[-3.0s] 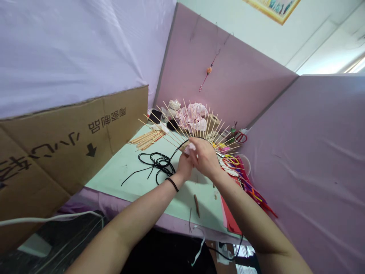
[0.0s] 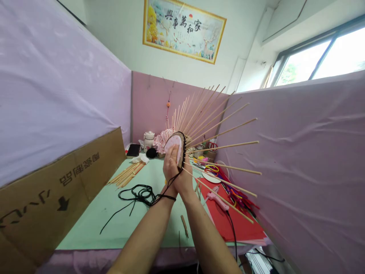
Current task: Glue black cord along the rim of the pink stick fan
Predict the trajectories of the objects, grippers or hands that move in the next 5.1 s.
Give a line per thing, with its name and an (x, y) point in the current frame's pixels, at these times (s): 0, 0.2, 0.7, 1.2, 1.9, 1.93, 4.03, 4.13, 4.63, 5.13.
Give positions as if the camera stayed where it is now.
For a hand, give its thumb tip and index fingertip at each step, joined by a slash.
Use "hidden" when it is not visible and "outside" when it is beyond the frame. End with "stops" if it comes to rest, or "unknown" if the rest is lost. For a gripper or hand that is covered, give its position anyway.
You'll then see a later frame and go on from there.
pink semicircular stick fan: (177, 146) (179, 146) (177, 151) (173, 163) (170, 164) (170, 164) (180, 167) (179, 167) (176, 165) (173, 163)
black cord: (145, 195) (145, 195) (145, 195) (145, 195) (146, 194) (146, 194) hidden (131, 204) stops
pink hot glue gun: (216, 197) (216, 197) (216, 197) (216, 197) (216, 197) (216, 197) (216, 197) (216, 197) (214, 193) (232, 192)
left hand: (179, 156)/(177, 146) (183, 160)/(183, 148) (178, 168)/(178, 164) (172, 171)/(170, 170) (169, 171)/(167, 170) (169, 171)/(167, 169) (181, 175)/(180, 175) (180, 174)/(177, 174) (174, 173)/(173, 172) (170, 172)/(170, 169)
right hand: (171, 160)/(178, 147) (183, 159)/(182, 153) (192, 163)/(189, 155) (187, 172)/(182, 169) (196, 179)/(193, 181) (196, 180)/(193, 181) unknown

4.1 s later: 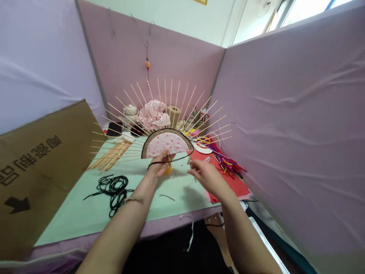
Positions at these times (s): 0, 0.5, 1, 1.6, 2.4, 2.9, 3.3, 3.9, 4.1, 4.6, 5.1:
pink semicircular stick fan: (167, 142) (163, 141) (159, 140) (160, 141) (161, 142) (161, 142) (162, 142) stops
pink hot glue gun: (208, 161) (205, 163) (224, 161) (217, 167) stops
left hand: (168, 150)/(166, 151) (162, 149)/(160, 149) (157, 149)/(156, 147) (159, 149)/(158, 144) (160, 150)/(159, 146) (161, 150)/(160, 148) (161, 150)/(160, 147) (163, 150)/(161, 148) (163, 151)/(161, 148) stops
right hand: (188, 170)/(187, 166) (204, 168)/(209, 165) (222, 162)/(216, 165) (213, 173)/(204, 173) stops

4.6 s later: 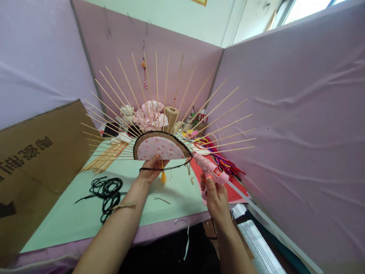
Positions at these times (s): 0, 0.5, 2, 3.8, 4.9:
black cord: (108, 192) (108, 192) (108, 192) (114, 186) (113, 186)
pink hot glue gun: (211, 169) (211, 169) (202, 163) (201, 169) (201, 169)
left hand: (161, 154)/(159, 151) (161, 154)/(159, 151) (155, 149)/(153, 149) (162, 153)/(161, 150) (161, 152)/(158, 151)
right hand: (207, 176)/(199, 178) (207, 176)/(199, 178) (201, 167)/(205, 165) (158, 109)/(157, 107) (186, 147)/(189, 148)

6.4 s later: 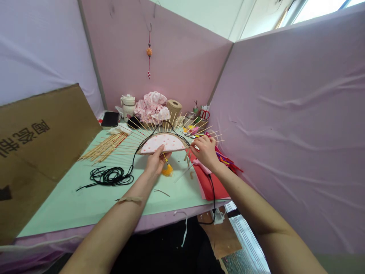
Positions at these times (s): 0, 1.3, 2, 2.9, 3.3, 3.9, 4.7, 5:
pink semicircular stick fan: (163, 142) (166, 141) (167, 142) (170, 144) (167, 141) stops
left hand: (164, 146)/(161, 145) (168, 147)/(165, 145) (170, 148)/(167, 145) (172, 150)/(169, 147) (169, 147)/(165, 144) stops
right hand: (191, 145)/(192, 147) (193, 145)/(194, 148) (193, 145)/(193, 147) (188, 137)/(191, 141) (203, 138)/(200, 139) (195, 145)/(194, 146) (196, 147)/(192, 141) (196, 146)/(192, 141)

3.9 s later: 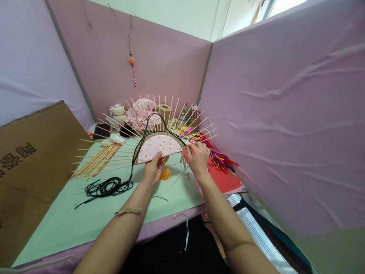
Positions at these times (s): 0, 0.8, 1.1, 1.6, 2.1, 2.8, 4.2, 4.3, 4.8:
right hand: (187, 147)/(186, 147) (188, 148)/(184, 143) (188, 147)/(183, 143) (188, 142)/(187, 143) (189, 145)/(189, 146) (188, 141)/(185, 142) (191, 151)/(190, 146) (192, 150)/(192, 143) (189, 157)/(195, 144)

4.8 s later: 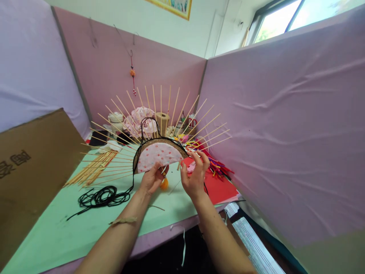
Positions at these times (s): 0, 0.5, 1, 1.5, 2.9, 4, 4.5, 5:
right hand: (187, 165)/(192, 152) (187, 164)/(193, 150) (184, 162)/(189, 149) (203, 158)/(207, 147) (189, 167)/(194, 154) (190, 167)/(197, 157) (191, 167)/(197, 157) (197, 159)/(201, 154)

